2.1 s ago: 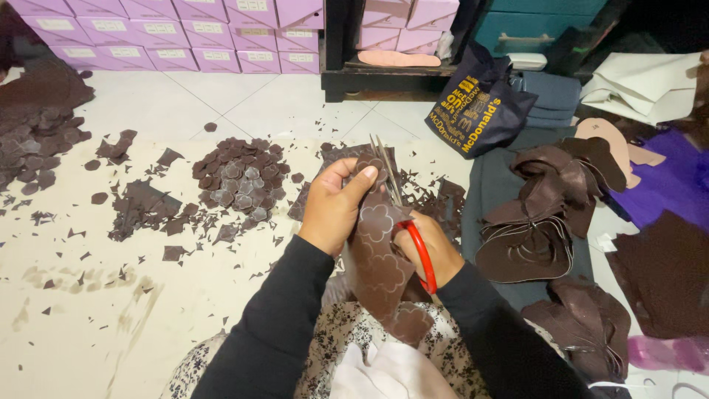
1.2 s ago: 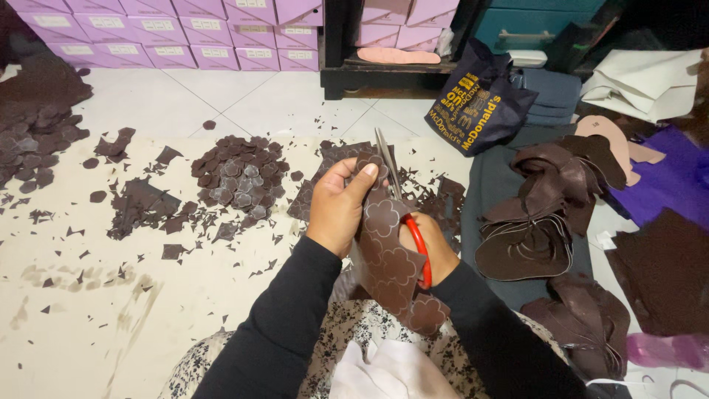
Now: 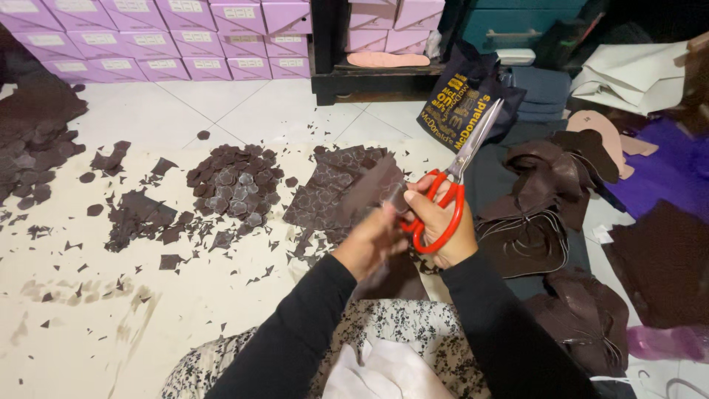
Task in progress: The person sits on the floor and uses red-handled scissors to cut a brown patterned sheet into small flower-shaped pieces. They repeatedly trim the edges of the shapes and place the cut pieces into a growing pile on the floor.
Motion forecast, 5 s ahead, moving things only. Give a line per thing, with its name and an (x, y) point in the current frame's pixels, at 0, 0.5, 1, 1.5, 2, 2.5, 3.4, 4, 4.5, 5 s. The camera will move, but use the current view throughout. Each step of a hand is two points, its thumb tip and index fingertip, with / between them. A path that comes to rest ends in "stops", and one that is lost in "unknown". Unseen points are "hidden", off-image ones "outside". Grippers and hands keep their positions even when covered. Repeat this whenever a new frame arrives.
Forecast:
red-handled scissors: (452, 181) (426, 189) (379, 219) (385, 216) (384, 217) (382, 215) (364, 172) (379, 175) (382, 179) (379, 181)
brown flower-patterned sheet: (371, 197) (321, 160) (304, 168) (318, 175) (321, 176) (317, 174) (306, 139) (313, 131) (316, 132) (309, 129)
left hand: (388, 204)/(411, 203) (363, 185)/(364, 177) (343, 172)/(337, 164) (357, 182)/(358, 179) (358, 186)/(354, 182) (351, 175)/(347, 176) (336, 134)/(321, 139) (352, 136)/(345, 133) (355, 139)/(348, 132) (350, 140)/(343, 136)
right hand: (411, 194)/(419, 188) (393, 205)/(401, 206) (365, 229)/(366, 237) (374, 222)/(377, 236) (372, 223)/(375, 244) (373, 221)/(374, 236) (358, 174)/(356, 196) (370, 184)/(369, 199) (373, 190)/(369, 199) (369, 190)/(367, 200)

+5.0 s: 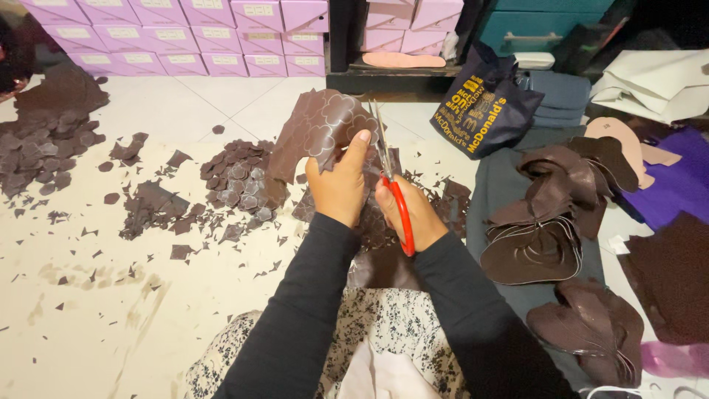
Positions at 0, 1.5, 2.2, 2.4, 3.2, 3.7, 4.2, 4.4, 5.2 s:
brown flower-patterned sheet: (322, 125) (328, 118) (337, 123) (340, 129) (338, 144) (339, 139) (339, 131) (340, 132) (336, 128)

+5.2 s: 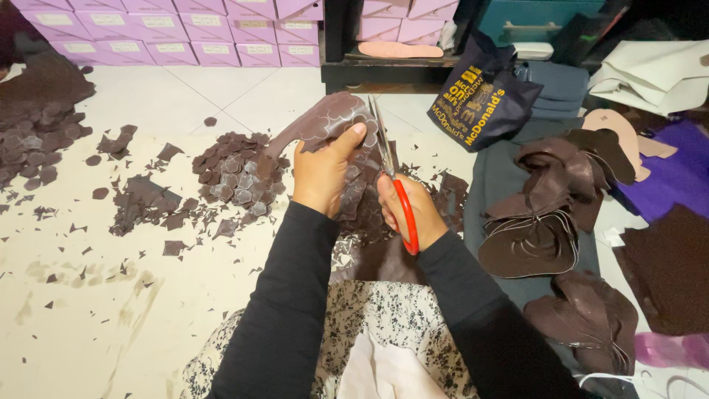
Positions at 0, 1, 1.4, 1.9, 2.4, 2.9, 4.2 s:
brown flower-patterned sheet: (332, 120) (323, 116) (321, 117) (320, 117) (323, 116) (323, 114) (353, 100)
left hand: (360, 129)/(352, 113) (354, 131)/(347, 130) (356, 143)/(347, 147) (355, 149)/(347, 144) (359, 148)/(351, 141) (359, 145)/(352, 139) (365, 136)/(355, 108)
right hand: (384, 180)/(386, 202) (382, 184)/(378, 205) (379, 190)/(377, 210) (374, 199)/(378, 208) (378, 194)/(381, 209) (383, 190)/(387, 209) (383, 184)/(380, 204)

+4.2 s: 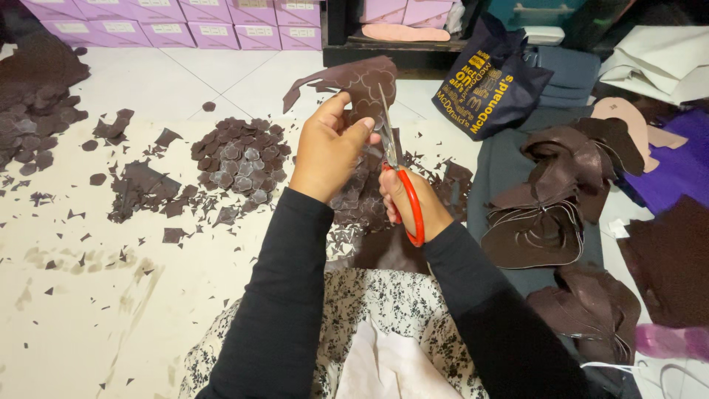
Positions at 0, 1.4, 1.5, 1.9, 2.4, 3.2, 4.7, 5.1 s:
red-handled scissors: (397, 167) (397, 173) (397, 173) (398, 174) (397, 173) (397, 174) (398, 171) (392, 183)
brown flower-patterned sheet: (357, 84) (360, 89) (360, 88) (365, 94) (363, 92) (358, 49) (372, 110) (360, 116)
left hand: (370, 122)/(359, 93) (361, 120)/(367, 92) (361, 120)/(366, 91) (365, 126)/(367, 92) (363, 124)/(355, 84) (364, 126)/(359, 93) (362, 119)/(338, 92) (348, 132)/(348, 112)
right hand: (388, 172)/(383, 193) (386, 179)/(391, 197) (385, 181)/(390, 196) (387, 185)/(390, 195) (385, 181)/(388, 194) (383, 186)/(392, 191) (385, 183)/(391, 188) (379, 195)/(393, 203)

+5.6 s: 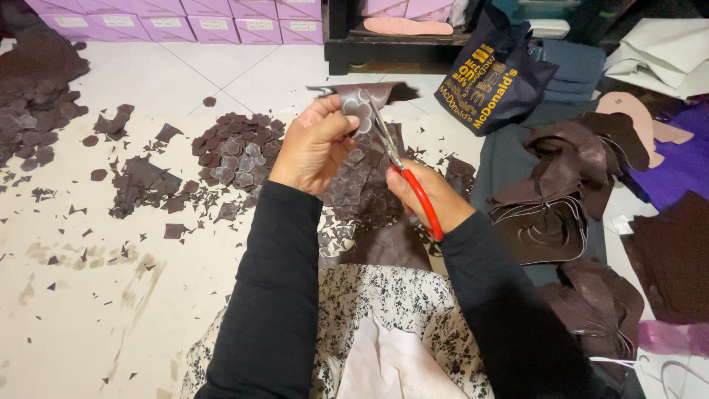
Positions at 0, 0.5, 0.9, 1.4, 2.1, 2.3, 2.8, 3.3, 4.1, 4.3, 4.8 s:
brown flower-patterned sheet: (363, 102) (337, 62) (340, 56) (343, 54) (355, 62) (354, 60) (357, 64) (360, 66) (354, 57) (347, 54) (355, 80)
left hand: (352, 117)/(347, 92) (352, 112)/(333, 87) (364, 118)/(351, 86) (370, 121)/(359, 88) (375, 123)/(364, 98) (375, 126)/(368, 98) (377, 125)/(366, 93) (374, 123)/(362, 100) (373, 116)/(359, 92) (376, 117)/(365, 93) (366, 111)/(367, 94)
right hand: (390, 177)/(394, 190) (396, 171)/(390, 194) (401, 167)/(392, 192) (403, 166)/(393, 191) (400, 171)/(393, 188) (402, 171)/(392, 190) (403, 168)/(396, 190) (401, 173)/(396, 187) (404, 169)/(396, 188) (410, 164)/(394, 190) (402, 173)/(397, 189)

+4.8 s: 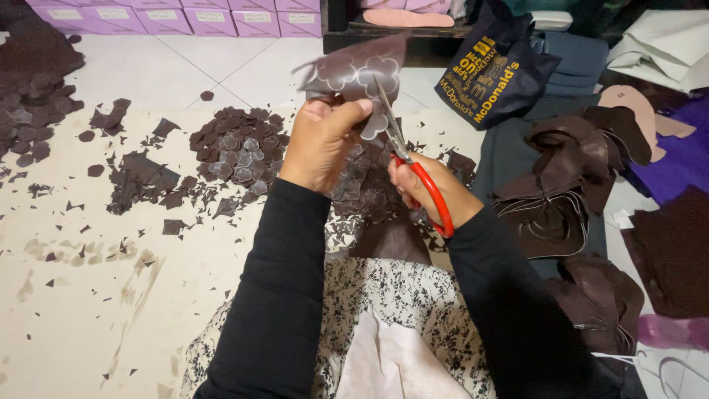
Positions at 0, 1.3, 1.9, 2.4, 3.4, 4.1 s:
red-handled scissors: (405, 160) (394, 148) (405, 144) (435, 133) (374, 168) (386, 155)
brown flower-patterned sheet: (354, 72) (322, 46) (326, 63) (365, 102) (295, 74) (329, 75)
left hand: (366, 105)/(367, 87) (368, 112)/(351, 74) (365, 125)/(352, 90) (378, 142)/(379, 138) (324, 96)/(322, 93) (353, 107)/(351, 104)
right hand: (403, 167)/(398, 184) (387, 150)/(375, 169) (396, 141)/(385, 164) (395, 145)/(408, 129) (365, 178)/(363, 188) (379, 158)/(383, 184)

